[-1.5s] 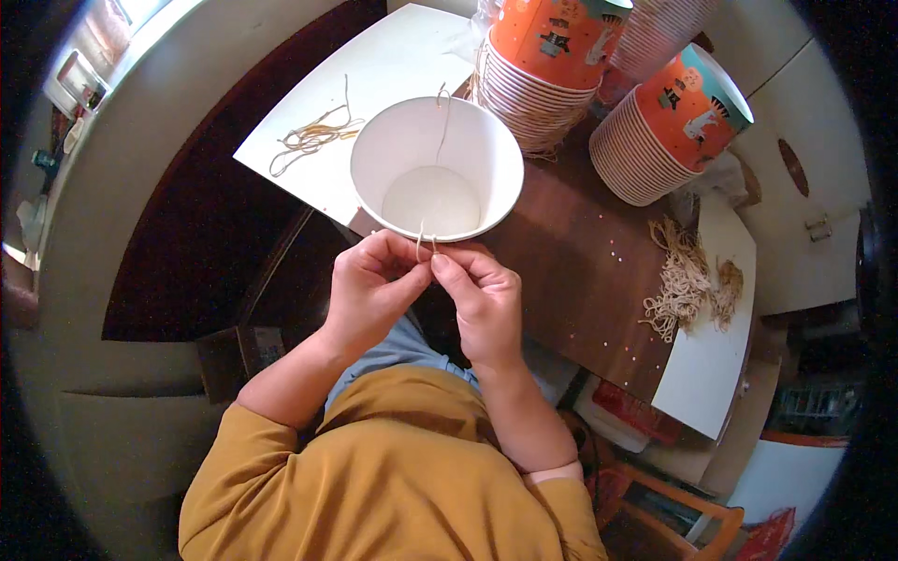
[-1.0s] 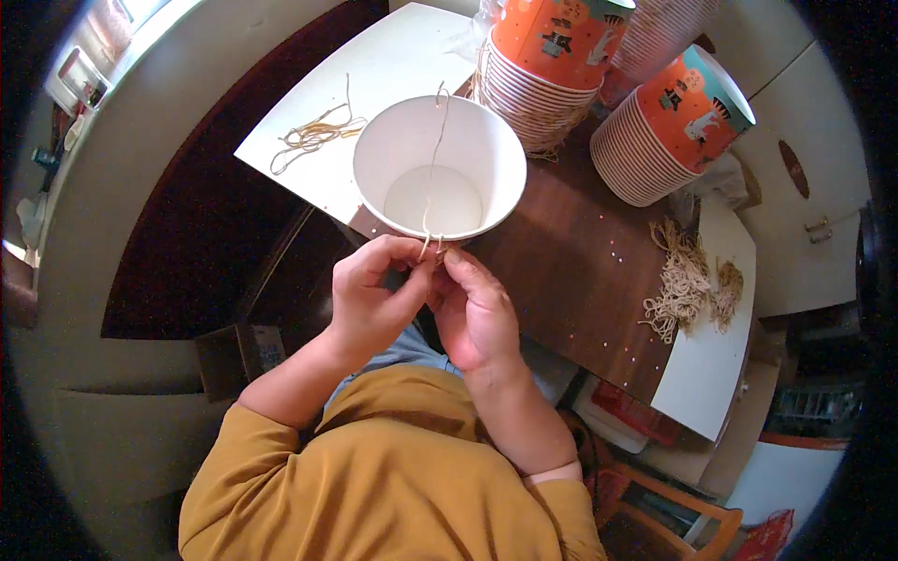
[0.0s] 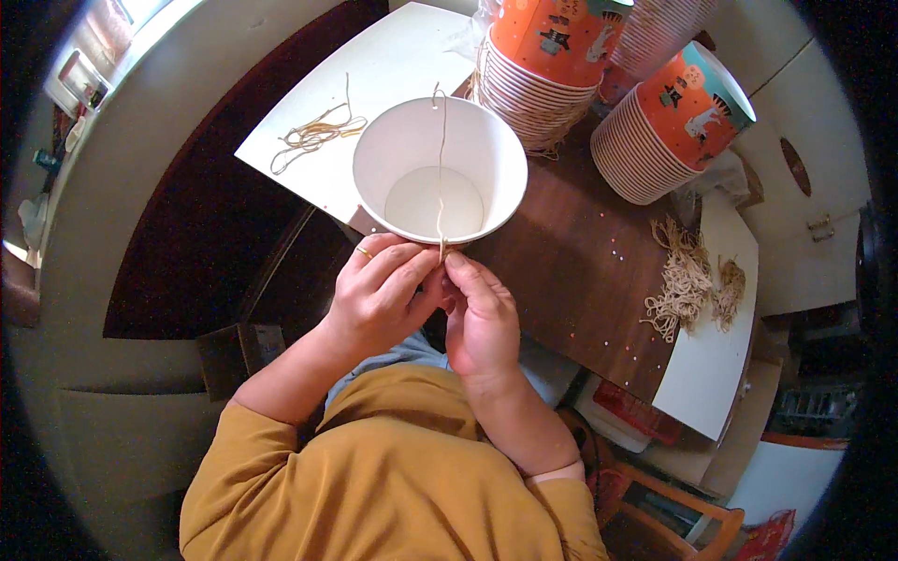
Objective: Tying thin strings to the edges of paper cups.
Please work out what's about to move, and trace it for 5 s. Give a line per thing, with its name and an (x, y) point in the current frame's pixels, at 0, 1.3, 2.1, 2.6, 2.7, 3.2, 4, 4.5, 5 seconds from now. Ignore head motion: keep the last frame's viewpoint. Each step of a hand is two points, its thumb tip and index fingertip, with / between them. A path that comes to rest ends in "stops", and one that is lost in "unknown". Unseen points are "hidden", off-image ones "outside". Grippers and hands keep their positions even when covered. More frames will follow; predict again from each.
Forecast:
orange and teal paper cup: (439, 171) (463, 163) (472, 163) (482, 172) (487, 176) (498, 33) (555, 25) (562, 21) (562, 21)
orange and teal paper cup: (693, 108) (693, 108) (693, 108) (693, 108) (693, 108) (693, 108) (693, 108) (724, 74) (613, 187)
thin beige string: (441, 208) (426, 213) (447, 188) (383, 167) (410, 171) (540, 197) hidden hidden hidden
left hand: (433, 272)/(436, 254) (422, 228)/(428, 229) (428, 229)/(430, 241) (369, 180)/(375, 193) (381, 178)/(385, 193) (393, 55)/(432, 23) (528, 47)/outside (605, 176)/(614, 135) (558, 145)/(564, 115)
right hand: (460, 261)/(445, 252) (453, 257)/(482, 223) (428, 246)/(436, 230) (454, 241)/(466, 206) (539, 173)/(574, 138) (575, 162)/(610, 49) (664, 88)/(687, 69) (751, 67)/(767, 64) (653, 247)/(641, 223)

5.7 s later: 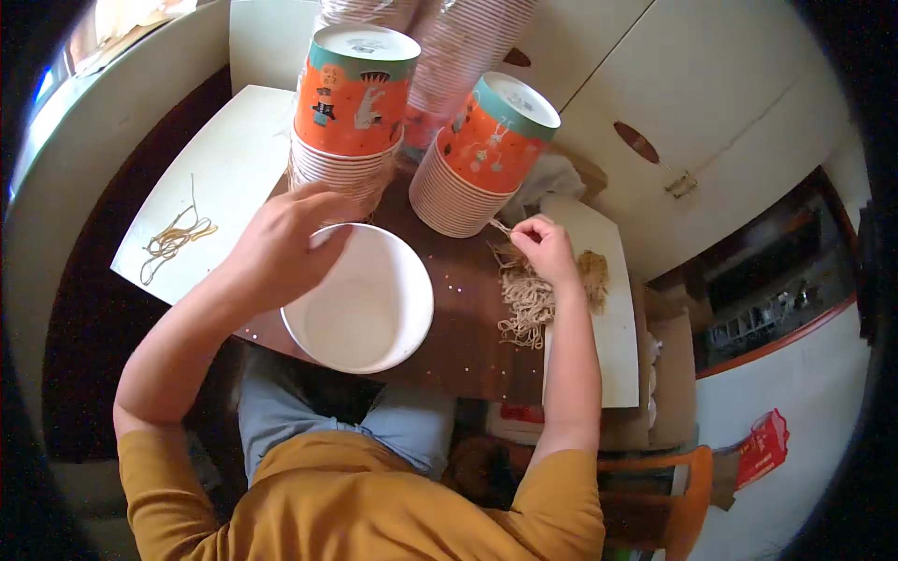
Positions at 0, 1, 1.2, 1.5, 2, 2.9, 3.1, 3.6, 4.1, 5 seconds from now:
orange and teal paper cup: (358, 297) (371, 306) (371, 306) (371, 306) (371, 306) (371, 306) (371, 306) (371, 306) (370, 313) (345, 319)
thin beige string: (501, 227) (534, 242) (541, 211) (551, 165) (443, 354) (393, 311) (389, 318) (421, 301) (407, 293) (393, 286)
tangled bundle of beige strings: (525, 297) (525, 297) (525, 297) (515, 299) (526, 302) (543, 308) stops
left hand: (345, 235)/(351, 213) (540, 228)/(537, 212) (526, 191)/(515, 191) (565, 12)/(543, 34) (461, 281)/(457, 281) (386, 303)/(385, 331) (380, 318)/(378, 322) (354, 244)/(361, 232) (320, 272)/(331, 218) (372, 247)/(383, 235)
right hand: (513, 235)/(516, 235) (560, 213)/(552, 215) (518, 223)/(513, 222) (512, 280)/(513, 280) (463, 286)/(449, 233) (399, 318)/(399, 303) (394, 318)/(393, 306) (397, 243)/(399, 235) (400, 260)/(401, 257) (401, 283)/(403, 280)

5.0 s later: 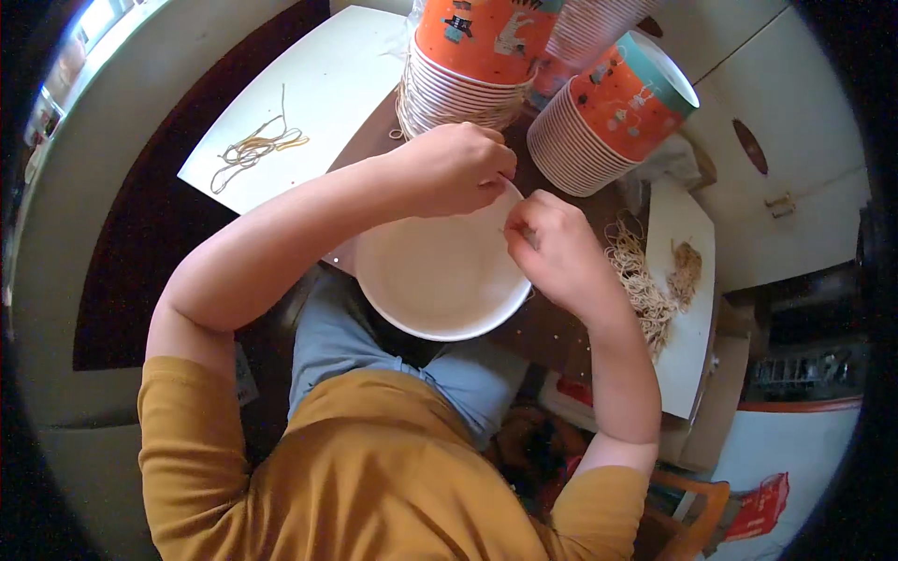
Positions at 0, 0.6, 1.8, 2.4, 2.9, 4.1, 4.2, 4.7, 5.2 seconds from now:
orange and teal paper cup: (443, 258) (446, 260) (504, 265) (504, 264) (526, 250) (523, 194) (527, 195) (522, 210) (519, 214)
thin beige string: (502, 231) (495, 222) (580, 243) (577, 242) (584, 207) (470, 329) (465, 333) (470, 254) (459, 273)
left hand: (491, 184)/(504, 174) (480, 184)/(475, 174) (449, 188)/(457, 194) (449, 190)/(458, 184) (452, 210)/(457, 208) (457, 241)/(470, 229) (458, 247)/(472, 231) (432, 273)/(454, 260) (436, 283)/(444, 275)
right hand: (515, 231)/(516, 228) (508, 223)/(511, 218) (479, 212)/(478, 220) (473, 196)/(471, 209) (468, 205)/(466, 221) (502, 274)/(511, 243) (496, 281)/(505, 249) (490, 277)/(496, 252) (466, 295)/(475, 283)

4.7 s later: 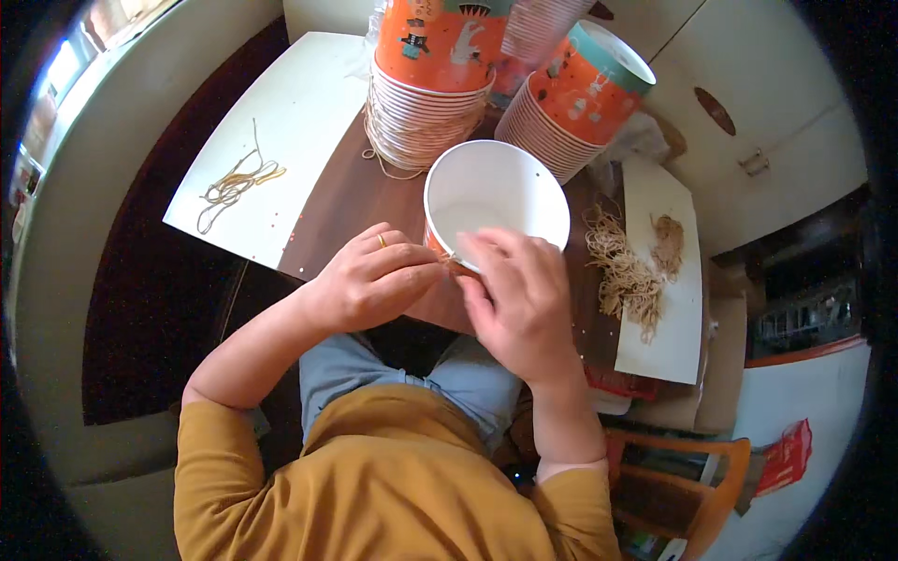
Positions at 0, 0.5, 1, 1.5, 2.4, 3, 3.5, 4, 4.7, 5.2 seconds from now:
orange and teal paper cup: (495, 209) (493, 213) (405, 182) (376, 181) (386, 186) (377, 192) (376, 185) (377, 182) (375, 219) (428, 201)
thin beige string: (452, 258) (444, 277) (397, 281) (386, 268) (393, 276) (391, 271) (398, 281) (420, 272) (426, 310) (431, 314)
left hand: (420, 281)/(438, 266) (425, 290)/(430, 281) (397, 260)/(394, 259) (381, 265)/(377, 259) (388, 276)/(386, 262) (372, 280)/(378, 275) (365, 298)/(372, 269) (412, 307)/(408, 304) (409, 333)/(410, 342) (387, 370)/(400, 365)
right hand: (473, 276)/(475, 252) (454, 297)/(461, 285) (416, 264)/(406, 248) (407, 251)/(395, 247) (410, 268)/(397, 261) (427, 249)/(411, 253) (427, 245)/(419, 248) (402, 261)/(408, 240) (426, 289)/(435, 284) (474, 263)/(470, 257)

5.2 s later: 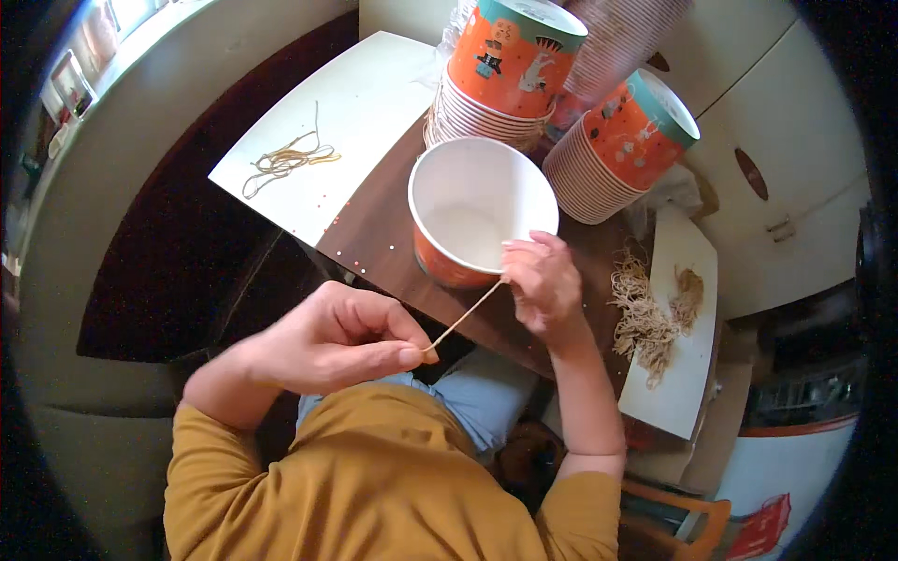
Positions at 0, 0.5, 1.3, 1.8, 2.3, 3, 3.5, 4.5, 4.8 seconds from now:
orange and teal paper cup: (480, 212) (524, 214) (524, 214) (524, 214) (525, 256) (524, 273) (524, 273) (537, 264) (538, 254)
thin beige string: (464, 316) (509, 286) (508, 302) (507, 311) (578, 295) (482, 231) (477, 230) (595, 281) (478, 252)
left hand: (419, 355)/(430, 355) (471, 327)/(455, 334) (492, 300)/(508, 261) (494, 226)/(507, 178) (471, 231)/(475, 192) (457, 226)/(461, 220) (456, 229)/(465, 221) (464, 246)/(460, 239) (434, 250)/(434, 252)
right hand: (510, 278)/(508, 271) (502, 346)/(538, 248) (481, 323)/(529, 217) (497, 240)/(489, 222) (503, 204)/(503, 211) (491, 232)/(491, 241) (485, 229)/(486, 240) (479, 239)/(479, 251) (484, 312)/(496, 243)

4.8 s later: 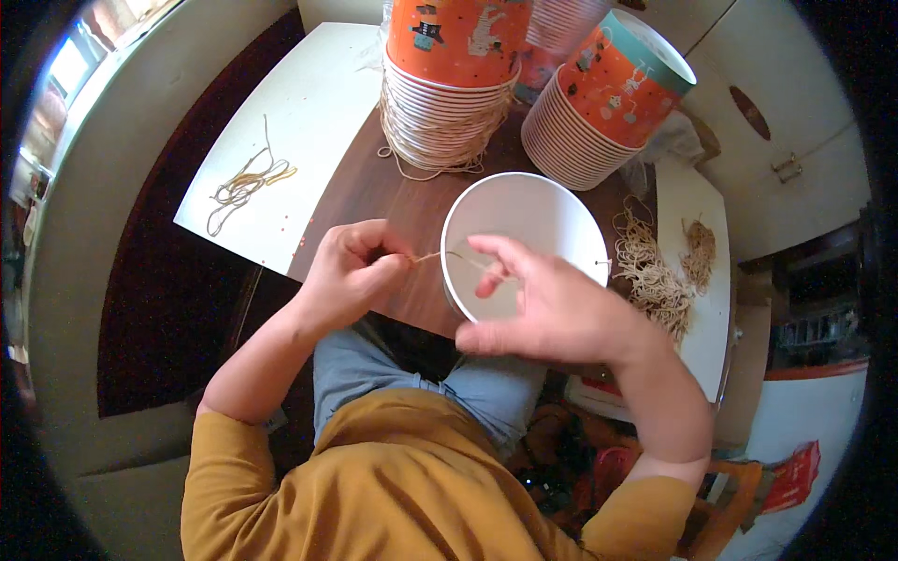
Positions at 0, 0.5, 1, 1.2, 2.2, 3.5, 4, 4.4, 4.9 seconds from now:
orange and teal paper cup: (523, 252) (508, 229) (501, 252) (505, 251) (440, 227) (385, 217) stops
thin beige string: (456, 255) (501, 301) (464, 273) (452, 291) (425, 301) (389, 278) stops
left hand: (405, 263)/(406, 264) (438, 276)/(453, 279) (443, 298)/(448, 298) (435, 290)/(438, 296) (410, 311)/(406, 305) (393, 317)/(386, 309) (389, 314)/(384, 307) (392, 319)/(389, 308) (389, 320)/(389, 314)
right hand: (469, 330)/(476, 242) (518, 320)/(528, 306) (545, 238)/(572, 228) (498, 337)/(501, 320) (438, 315)/(443, 301) (405, 313)/(396, 306) (417, 303)/(402, 295) (421, 301)/(400, 292) (427, 296)/(409, 296)

